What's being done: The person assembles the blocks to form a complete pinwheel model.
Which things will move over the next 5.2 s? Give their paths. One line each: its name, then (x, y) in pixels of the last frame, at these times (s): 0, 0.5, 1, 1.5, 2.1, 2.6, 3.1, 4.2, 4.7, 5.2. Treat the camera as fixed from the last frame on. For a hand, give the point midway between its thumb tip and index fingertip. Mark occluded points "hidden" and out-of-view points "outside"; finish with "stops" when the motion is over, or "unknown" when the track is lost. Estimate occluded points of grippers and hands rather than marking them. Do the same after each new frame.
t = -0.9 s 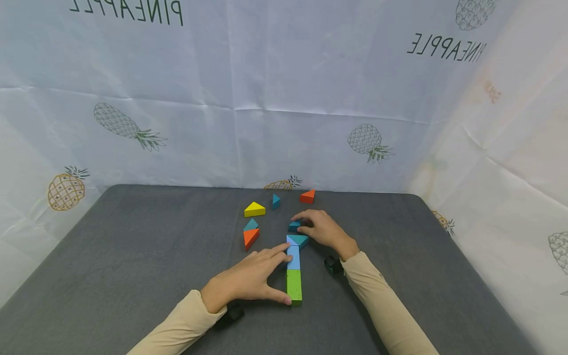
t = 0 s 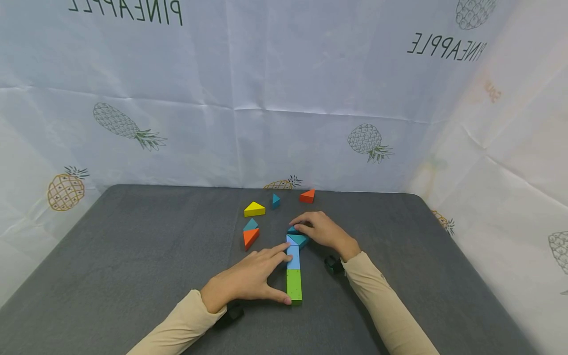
right hand: (292, 228) (291, 231) (291, 234) (291, 234) (291, 233) (291, 230) (295, 223) (301, 210) (304, 205) (305, 203)

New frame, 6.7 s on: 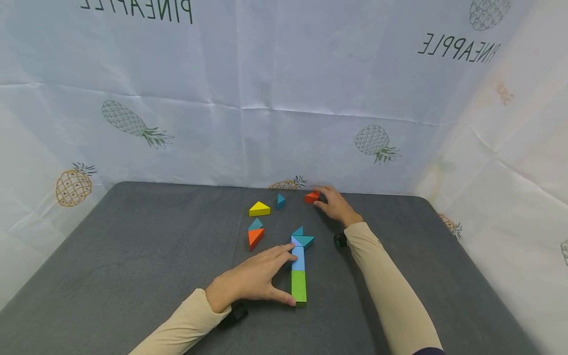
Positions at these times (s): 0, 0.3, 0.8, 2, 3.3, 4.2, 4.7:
red-orange triangular block: (312, 197) (313, 198) (313, 201) (307, 207) (302, 215) (298, 220) (295, 223)
right hand: (314, 197) (314, 199) (314, 201) (309, 207) (302, 215) (298, 216) (295, 219)

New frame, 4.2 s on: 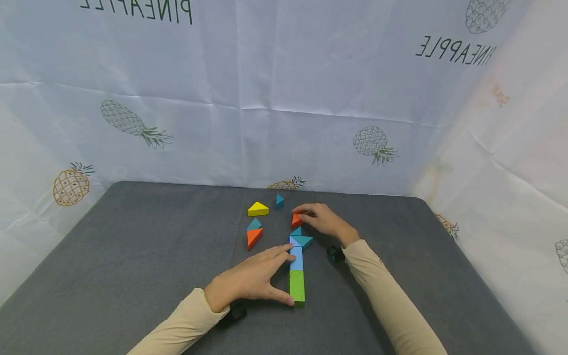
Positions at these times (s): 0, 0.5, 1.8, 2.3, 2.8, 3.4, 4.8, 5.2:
right hand: (296, 216) (293, 219) (291, 225) (293, 224) (294, 228) (295, 233) (291, 234) (290, 233)

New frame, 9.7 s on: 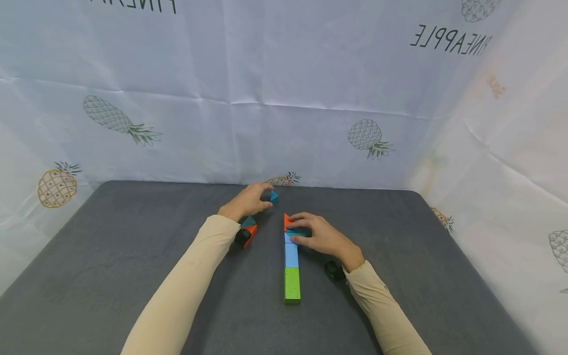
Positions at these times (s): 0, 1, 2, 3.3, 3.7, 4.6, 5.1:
small teal triangular block: (274, 198) (273, 200) (271, 204) (273, 210) (274, 215) (277, 224) (278, 224)
left hand: (272, 197) (274, 201) (273, 206) (276, 213) (273, 217) (277, 228) (280, 226)

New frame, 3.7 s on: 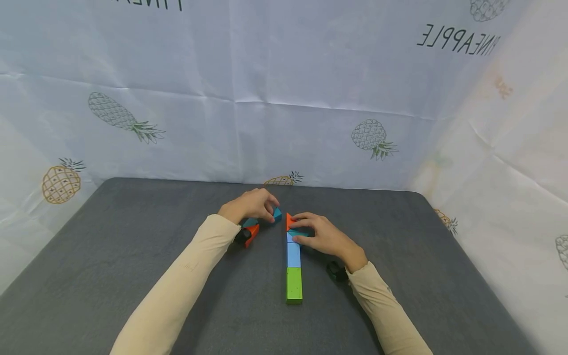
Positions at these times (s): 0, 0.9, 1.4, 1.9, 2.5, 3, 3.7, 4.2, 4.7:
small teal triangular block: (277, 214) (280, 223) stops
left hand: (276, 216) (280, 227) (283, 226) (281, 228) (283, 229) (284, 229) (284, 228) (277, 220) (269, 213)

